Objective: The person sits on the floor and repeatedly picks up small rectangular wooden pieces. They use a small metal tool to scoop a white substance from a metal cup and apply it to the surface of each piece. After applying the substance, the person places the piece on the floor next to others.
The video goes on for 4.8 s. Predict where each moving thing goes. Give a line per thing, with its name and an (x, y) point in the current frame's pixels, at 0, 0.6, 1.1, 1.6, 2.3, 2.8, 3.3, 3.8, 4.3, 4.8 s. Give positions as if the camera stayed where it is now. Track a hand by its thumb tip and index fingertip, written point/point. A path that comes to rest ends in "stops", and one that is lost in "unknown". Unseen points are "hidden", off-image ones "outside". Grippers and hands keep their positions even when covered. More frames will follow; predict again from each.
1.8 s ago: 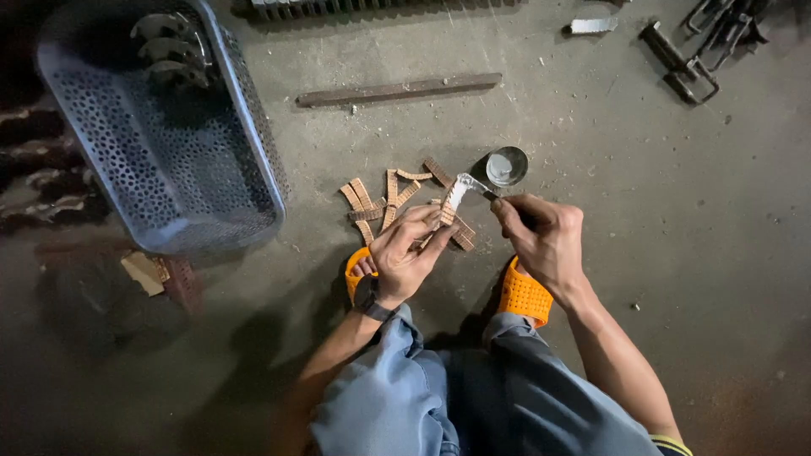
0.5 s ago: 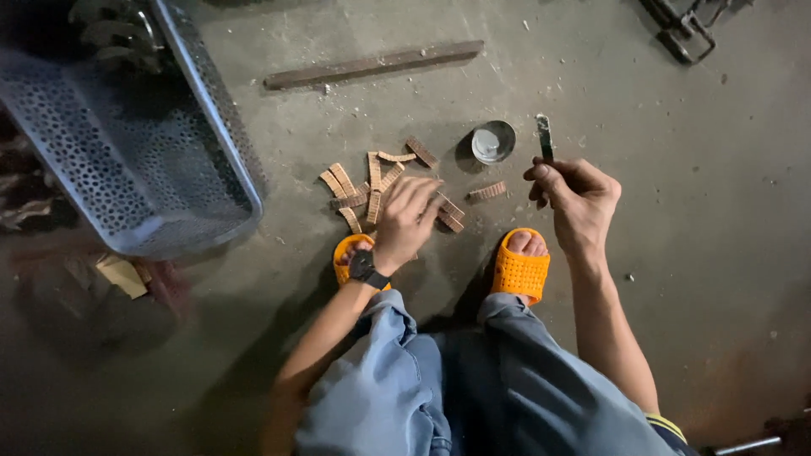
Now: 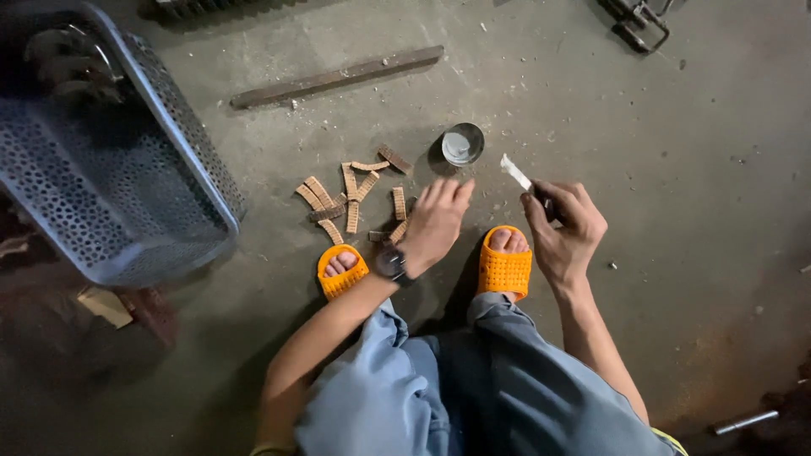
small flat metal spatula: (520, 176) (446, 199) (433, 203) (435, 188) (440, 178) (436, 194) (415, 179) (448, 172) (448, 177) (434, 180)
small rectangular wooden piece: (446, 194) (403, 192) (405, 196) (406, 195) (412, 204) (405, 193) (417, 226) (417, 188) (407, 183) (410, 191)
left hand: (463, 206)/(468, 185) (405, 219)/(386, 216) (410, 217)/(391, 219) (409, 218)/(397, 221) (398, 204)/(400, 186) (401, 209)/(394, 192) (415, 206)/(421, 187) (412, 214)/(398, 204) (407, 207)/(392, 206) (411, 211)/(401, 212)
right hand: (527, 190)/(534, 185) (458, 218)/(450, 232) (443, 214)/(449, 231) (450, 203)/(448, 209) (453, 193)/(452, 198) (452, 206)/(451, 209) (418, 211)/(422, 203) (453, 186)/(451, 201) (457, 195)/(461, 209) (447, 196)/(451, 214)

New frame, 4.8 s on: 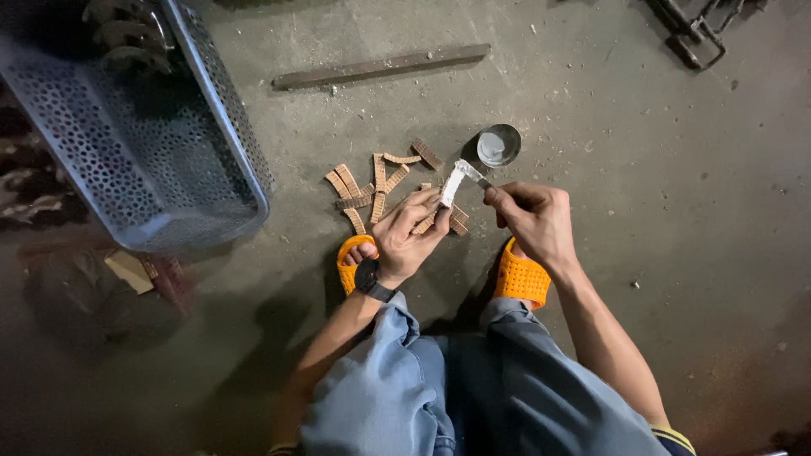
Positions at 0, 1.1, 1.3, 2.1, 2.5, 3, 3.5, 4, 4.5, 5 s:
small flat metal spatula: (475, 176) (472, 225) (478, 228) (524, 150) (503, 178) (507, 162) (510, 153) (507, 166) (514, 175) (472, 190)
small rectangular wooden piece: (452, 185) outside hidden hidden hidden hidden hidden hidden hidden hidden
small rectangular wooden piece: (402, 158) (402, 158) (402, 158) (402, 158) (402, 158) (402, 158) (402, 158) (408, 164) (412, 172) (449, 182)
left hand: (450, 206)/(439, 205) outside unknown
right hand: (487, 194)/(488, 212) (487, 238)/(486, 248) (493, 237)/(492, 241) (542, 165)/(545, 169) (515, 184)/(513, 190) (516, 180)/(521, 172) (522, 170)/(531, 164) (518, 181)/(529, 171) (526, 195)/(523, 197) (490, 205)/(489, 221)

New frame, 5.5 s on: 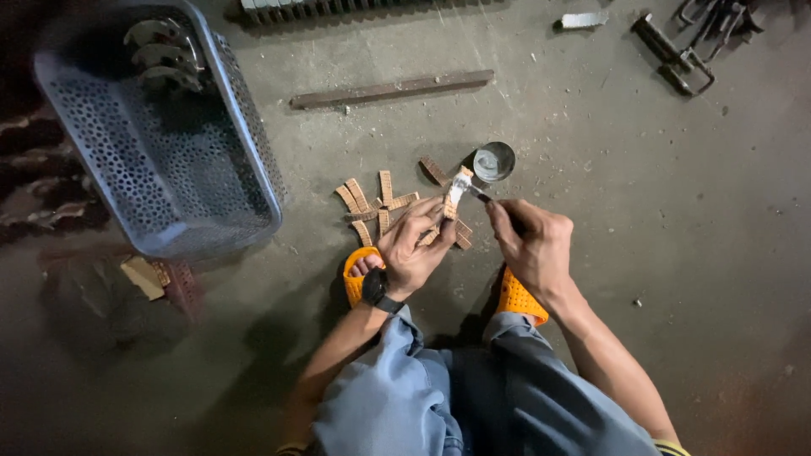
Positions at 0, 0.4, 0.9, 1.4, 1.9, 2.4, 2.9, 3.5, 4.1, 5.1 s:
small flat metal spatula: (479, 193) (532, 163) (479, 166) (467, 202) (475, 202) (523, 175) (467, 242) (490, 219) (459, 214) (472, 203)
small rectangular wooden piece: (456, 191) (453, 194) (465, 216) (460, 192) (458, 191) (445, 194) (583, 52) (576, 45) stops
small rectangular wooden piece: (347, 199) (347, 199) (347, 199) (347, 199) (347, 199) (347, 199) (347, 199) (347, 199) (353, 204) (440, 196)
left hand: (451, 217)/(442, 220) (441, 211)/(436, 196) (458, 222)/(450, 189) (457, 217)/(440, 214) (454, 217)/(443, 219) (439, 216)/(427, 206) (576, 57)/(581, 43) (375, 131)/(358, 140) (348, 209)/(339, 194) (445, 227)/(427, 225)
right hand: (495, 208)/(489, 215) (537, 189)/(528, 197) (478, 199)/(483, 190) (485, 217)/(481, 226) (492, 218)/(489, 220) (535, 198)/(529, 207) (476, 256)/(478, 246) (500, 228)/(506, 225) (473, 226)/(476, 219) (491, 220)/(485, 225)

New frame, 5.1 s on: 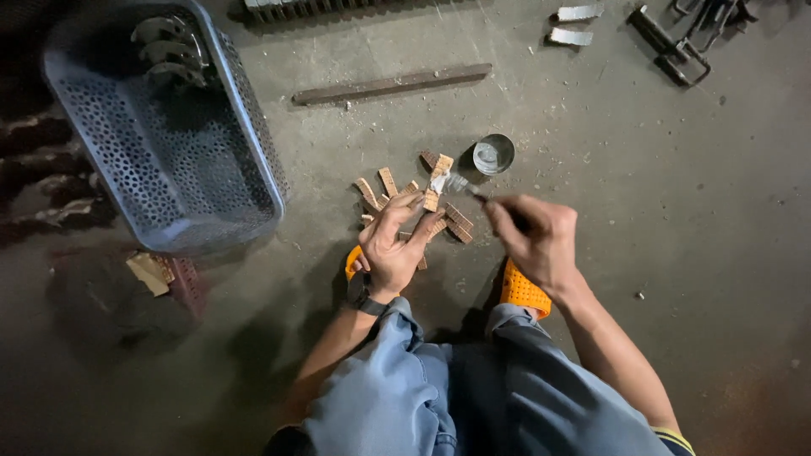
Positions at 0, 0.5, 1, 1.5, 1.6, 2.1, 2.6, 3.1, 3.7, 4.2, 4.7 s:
small flat metal spatula: (469, 189) (486, 170) (444, 181) (481, 152) (485, 151) (453, 199) (461, 196) (566, 147) (680, 15) outside (550, 194)
small rectangular wooden piece: (437, 182) (445, 192) (450, 231) (464, 199) (465, 200) (443, 187) (445, 190) (433, 183) (573, 71) (650, 5) (627, 19)
dark metal clamp: (670, 47) (670, 47) (670, 47) (670, 47) (670, 47) (670, 47) (670, 47) (670, 47) (695, 34) outside (765, 34)
left hand: (442, 212)/(425, 210) (443, 218)/(429, 212) (447, 204)/(454, 178) (458, 222)/(447, 210) (461, 222)/(450, 204) (440, 209)/(426, 206) (441, 214)/(432, 216) (426, 207)/(413, 201) (551, 90)/(553, 77) (614, 31)/(618, 11) (419, 159)/(416, 155)
right hand: (488, 206)/(483, 211) (503, 187)/(494, 199) (458, 208)/(458, 200) (479, 182)/(482, 177) (480, 182)/(484, 177) (469, 211)/(471, 227) (479, 212)/(474, 218) (572, 167)/(567, 172) (699, 32)/(702, 29) outside (553, 200)/(556, 192)

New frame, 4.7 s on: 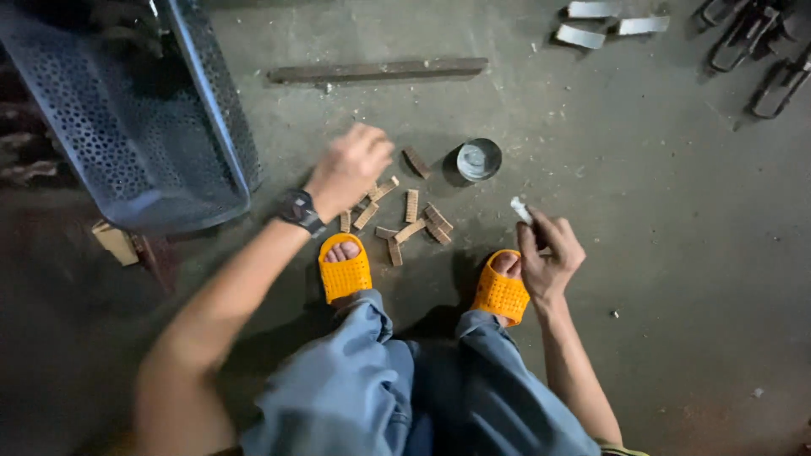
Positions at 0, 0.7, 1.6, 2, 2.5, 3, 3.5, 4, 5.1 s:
small flat metal spatula: (523, 213) (471, 191) (438, 212) (481, 181) (427, 190) (470, 166) (441, 196) (446, 199) (461, 195)
small rectangular wooden piece: (416, 162) (364, 172) (414, 197) (421, 204) (420, 235) (430, 195) (420, 189) (425, 195) (425, 180)
left hand: (393, 156)/(391, 152) (356, 183)/(352, 172) (407, 224)/(392, 222) (408, 229)/(397, 219) (420, 211)/(433, 187) (414, 220)/(401, 208) (407, 215)/(394, 211) (412, 221)/(400, 223) (412, 210)/(398, 204)
right hand: (526, 219)/(530, 213) (482, 210)/(486, 204) (459, 227)/(454, 236) (493, 203)/(483, 215) (431, 213)/(434, 203) (471, 191)/(463, 205) (455, 214)/(456, 232) (458, 216)/(453, 229) (466, 219)/(467, 226)

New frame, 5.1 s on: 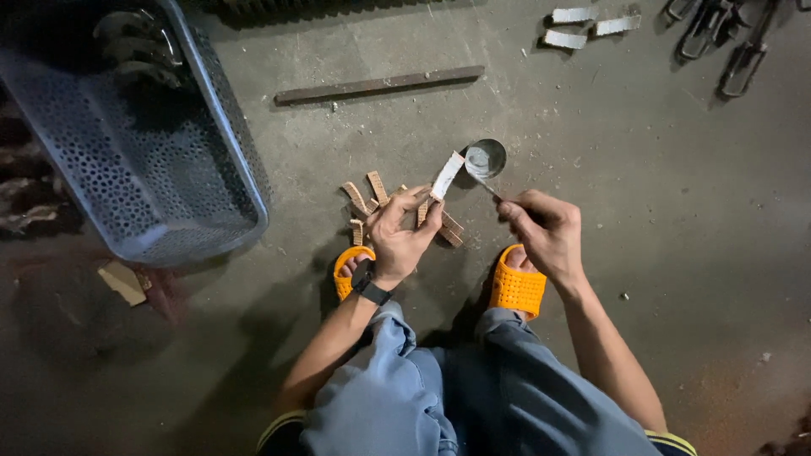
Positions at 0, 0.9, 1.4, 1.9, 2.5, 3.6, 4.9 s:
small flat metal spatula: (485, 185) (525, 159) (463, 253) (484, 238) (486, 231) (501, 197) (483, 205)
round metal cup: (484, 158) (484, 158) (484, 158) (484, 158) (484, 158) (451, 200) (458, 184)
small rectangular wooden piece: (447, 176) (448, 188) (573, 55) outside (643, 1) (643, 1) hidden
left hand: (440, 204)/(427, 200) (442, 211)/(429, 206) (575, 60)/(581, 48) outside (405, 167)/(404, 142) (423, 157)/(461, 173) (426, 156)/(468, 160)
right hand: (493, 207)/(494, 213) (535, 183)/(528, 197) (482, 262)/(489, 273) (502, 252)/(502, 256) (506, 254)/(508, 247) (550, 208)/(538, 208) (501, 213)/(504, 207)

